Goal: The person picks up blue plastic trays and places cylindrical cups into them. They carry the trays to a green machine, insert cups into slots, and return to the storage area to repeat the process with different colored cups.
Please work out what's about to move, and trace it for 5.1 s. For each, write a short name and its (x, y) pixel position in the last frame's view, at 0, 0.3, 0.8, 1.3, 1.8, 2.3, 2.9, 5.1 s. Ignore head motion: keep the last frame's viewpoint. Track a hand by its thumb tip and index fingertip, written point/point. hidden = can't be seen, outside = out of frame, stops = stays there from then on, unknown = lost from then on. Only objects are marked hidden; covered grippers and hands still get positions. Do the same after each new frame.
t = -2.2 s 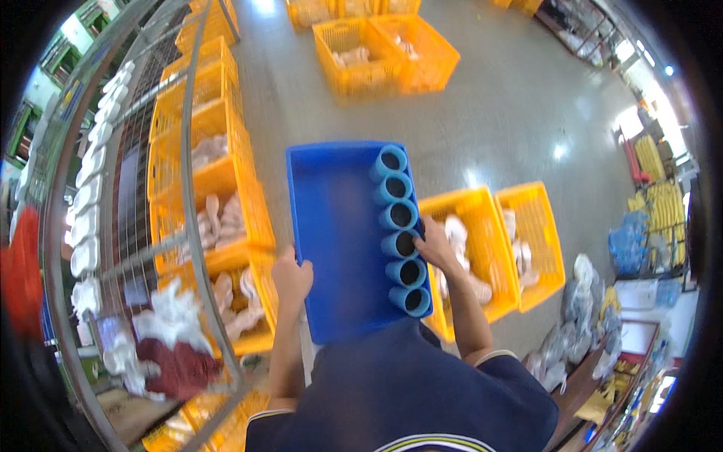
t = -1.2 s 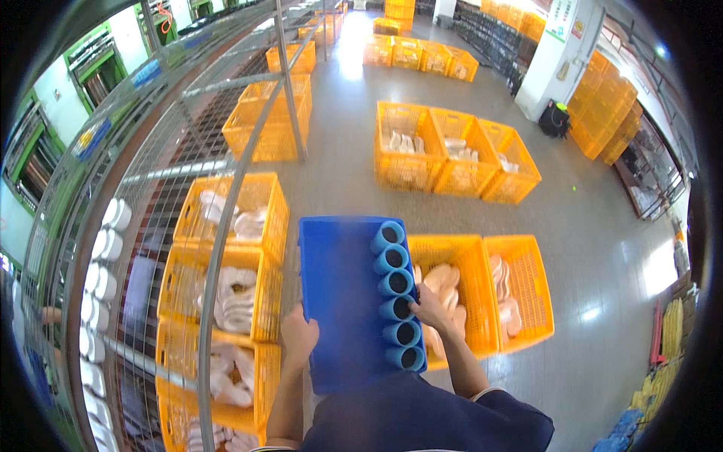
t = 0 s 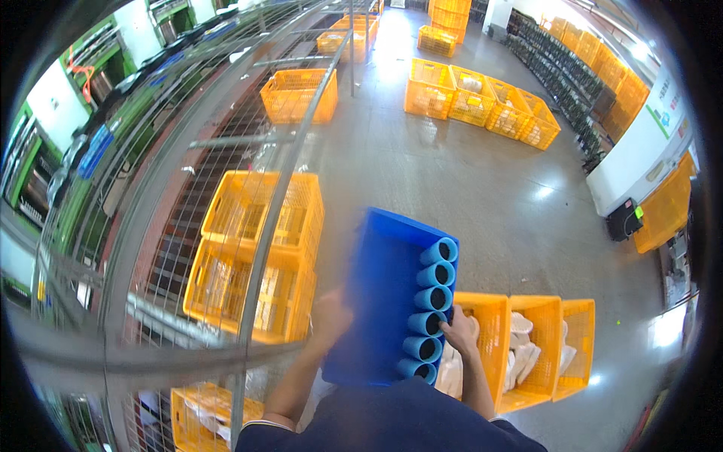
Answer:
blue plastic tray: (390, 301) (400, 192) (391, 94) (400, 56) (385, 36) (362, 25) (321, 18) outside
light blue cup: (441, 252) (436, 160) (411, 75) (419, 47) (397, 27) (368, 18) (318, 13) outside
light blue cup: (437, 275) (435, 176) (411, 83) (418, 52) (397, 30) (370, 20) (322, 14) outside
light blue cup: (434, 298) (433, 192) (413, 91) (417, 56) (398, 34) (372, 23) (326, 14) outside
light blue cup: (428, 323) (430, 209) (413, 99) (416, 60) (398, 37) (374, 25) (330, 15) outside
light blue cup: (424, 348) (428, 228) (414, 108) (415, 63) (399, 39) (375, 27) (334, 14) outside
light blue cup: (418, 372) (424, 246) (415, 115) (414, 65) (399, 41) (377, 28) (337, 14) outside
left hand: (342, 306)/(345, 287) (364, 188)/(365, 176) (368, 92)/(366, 90) (382, 50)/(383, 49) (372, 33)/(371, 33) (351, 22)/(349, 22) (315, 16)/(310, 16) outside
right hand: (440, 323)/(449, 308) (442, 214)/(445, 207) (423, 104)/(424, 102) (422, 67)/(425, 67) (404, 41)/(406, 40) (378, 29)/(379, 29) (332, 18)/(330, 21) outside

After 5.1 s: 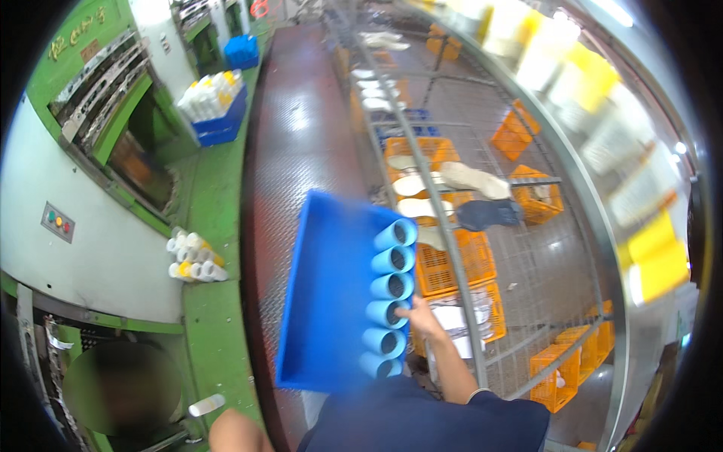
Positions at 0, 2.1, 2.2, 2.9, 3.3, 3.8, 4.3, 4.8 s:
blue plastic tray: (346, 294) (308, 11) (306, 10) (309, 2) outside (273, 4) (268, 10) (274, 5)
light blue cup: (396, 235) (327, 10) (325, 9) (326, 1) outside (280, 3) (267, 14) (273, 9)
light blue cup: (394, 261) (326, 13) (324, 12) (324, 3) outside (281, 5) (270, 14) (276, 8)
light blue cup: (392, 287) (324, 16) (322, 15) (321, 5) (308, 1) (282, 6) (274, 14) (279, 8)
light blue cup: (389, 314) (320, 16) (319, 14) (317, 5) outside (282, 6) (278, 14) (283, 8)
light blue cup: (384, 341) (314, 11) (313, 9) (311, 3) outside (282, 1) (280, 8) (284, 3)
light blue cup: (382, 366) (315, 24) (315, 21) (310, 11) (302, 5) (284, 10) (287, 15) (292, 8)
left hand: outside (290, 24)/(286, 26) (289, 23)/(283, 26) (298, 8)/(295, 11) (292, 7)/(291, 8) (272, 10)/(269, 13) (278, 8)/(275, 12) (286, 4)/(284, 4)
right hand: (395, 310)/(395, 302) (326, 23)/(327, 24) (324, 21)/(325, 21) (323, 11)/(324, 13) (308, 4)/(309, 5) outside/(287, 2) outside outside

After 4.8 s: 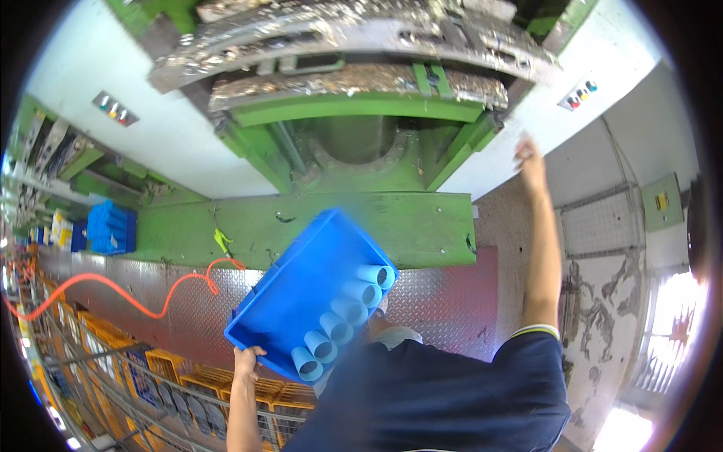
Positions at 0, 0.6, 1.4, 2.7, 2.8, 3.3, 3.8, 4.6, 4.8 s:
blue plastic tray: (313, 296) (316, 291) (264, 241) (260, 236) stops
light blue cup: (377, 276) (380, 288) (309, 247) (287, 234) (292, 231) (359, 171) (394, 114) (355, 145) (338, 205)
light blue cup: (363, 293) (365, 301) (295, 253) (296, 240) (305, 235) (332, 241) (323, 257) (310, 230) (314, 218)
light blue cup: (350, 310) (347, 313) (280, 261) (276, 246) (286, 242) (310, 244) (301, 264) (285, 236) (288, 222)
light blue cup: (336, 328) (326, 325) (260, 264) (253, 259) stops
light blue cup: (321, 346) (308, 335) (246, 269) (239, 263) stops
light blue cup: (306, 364) (289, 346) (232, 274) (226, 267) stops
left hand: (259, 352)/(257, 346) (263, 318)/(262, 313) (223, 251)/(218, 249) (287, 246)/(285, 249) (297, 242)/(295, 245) (321, 245)/(319, 249) (312, 264)/(309, 268) (300, 235)/(294, 244) (302, 225)/(297, 230)
right hand: (516, 154)/(519, 138) (385, 271)/(393, 265) (310, 238)/(321, 228) (294, 244)/(289, 217) (298, 242)/(293, 213) (351, 187)/(366, 153) (400, 122)/(383, 107) (367, 152)/(345, 140) (344, 221)/(323, 199)

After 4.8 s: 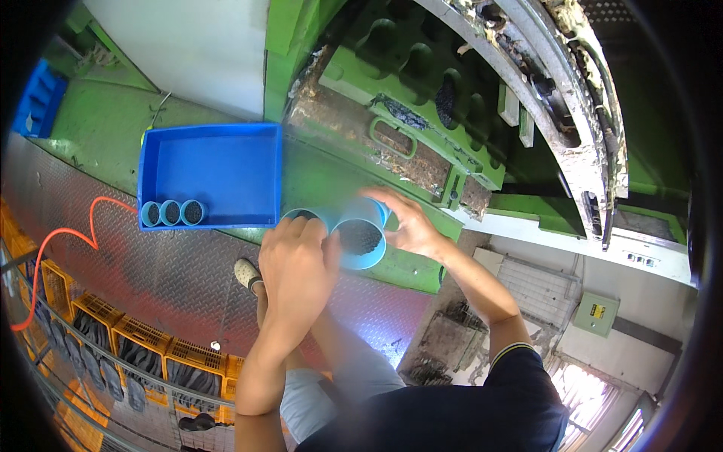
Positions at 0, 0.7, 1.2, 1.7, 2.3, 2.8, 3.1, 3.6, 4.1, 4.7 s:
light blue cup: (376, 211) (454, 121) (462, 74) (466, 67) (404, 143) (436, 56) (437, 31) (376, 94) (252, 201) (247, 154)
light blue cup: (358, 237) (444, 107) (434, 73) (434, 63) hidden hidden hidden hidden hidden hidden
light blue cup: (303, 220) (300, 228) (277, 250) (271, 228) (392, 130) (398, 57) (401, 35) (360, 84) (250, 199) hidden
left hand: (329, 237)/(317, 244) (324, 238)/(311, 250) (289, 259)/(282, 267) (292, 240)/(282, 248) (363, 234)/(351, 207) (231, 292)/(222, 284) (228, 291)/(218, 284) (210, 273)/(201, 268) (175, 214)/(165, 212) (165, 213)/(161, 218)
right hand: (371, 234)/(360, 192) (439, 133)/(457, 100) (457, 84)/(440, 55) (452, 76)/(441, 50) (386, 165)/(398, 108) (431, 69)/(413, 37) (430, 37)/(412, 15) (375, 118)/(379, 73) (255, 211)/(265, 178) (201, 225)/(193, 193)

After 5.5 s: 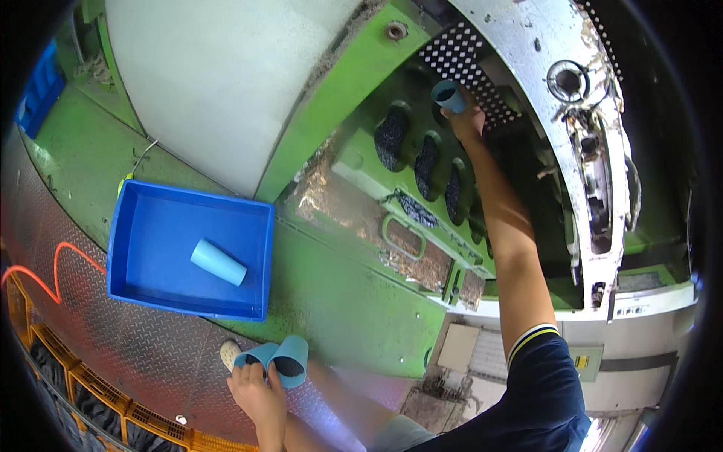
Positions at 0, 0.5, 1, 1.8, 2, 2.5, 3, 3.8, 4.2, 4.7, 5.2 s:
light blue cup: (450, 97) (433, 82) (442, 77) (372, 335) (438, 269) (467, 124) (466, 113) (497, 133) (482, 164) (479, 216) (435, 200)
light blue cup: (290, 362) (279, 365) (284, 374) (361, 376) (425, 260) (458, 117) (457, 109) (461, 118) (438, 156) (436, 176) (441, 163)
light blue cup: (256, 358) (247, 369) (250, 380) (287, 381) (300, 368) (257, 369) (248, 357) (265, 368) (301, 397) (274, 412) (278, 410)
left hand: (270, 366)/(264, 375) (261, 378)/(258, 389) (265, 385)/(261, 399) (338, 370)/(312, 391) (335, 368)/(314, 385) (263, 370)/(256, 386) (249, 361)/(244, 381) (271, 370)/(265, 388) (318, 382)/(300, 402) (288, 396)/(274, 410) (290, 395)/(279, 409)
right hand: (442, 109)/(461, 83) (439, 88)/(434, 66) (447, 87)/(448, 65) (364, 368)/(348, 326) (405, 295)/(420, 232) (466, 135)/(475, 110) (469, 121)/(471, 99) (482, 135)/(485, 114) (462, 173)/(467, 143) (470, 231)/(491, 202) (437, 189)/(448, 176)

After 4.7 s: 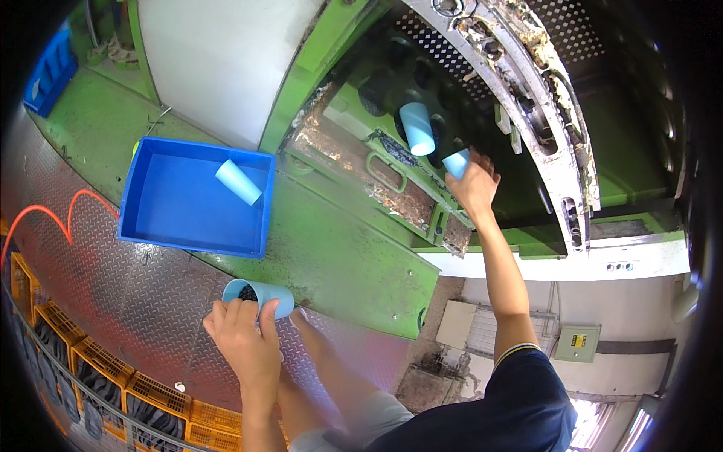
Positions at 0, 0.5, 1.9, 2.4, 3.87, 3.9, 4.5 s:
light blue cup: (459, 164) (416, 146) (286, 281) (229, 196) stops
light blue cup: (417, 128) (419, 115) (200, 179) stops
light blue cup: (259, 299) (264, 305) (228, 357) (301, 316) (466, 92) (466, 92) (437, 62)
left hand: (275, 300)/(262, 317) (278, 305)/(267, 320) (234, 356)/(229, 368) (337, 337)/(319, 339) (286, 339)/(271, 331) (286, 339)/(271, 331) (277, 341)/(262, 334)
right hand: (450, 176)/(469, 150) (410, 127)/(425, 124) (285, 296)/(285, 266) (315, 345)/(298, 302) (479, 89)/(484, 88) (479, 89)/(484, 90) (440, 76)/(453, 58)

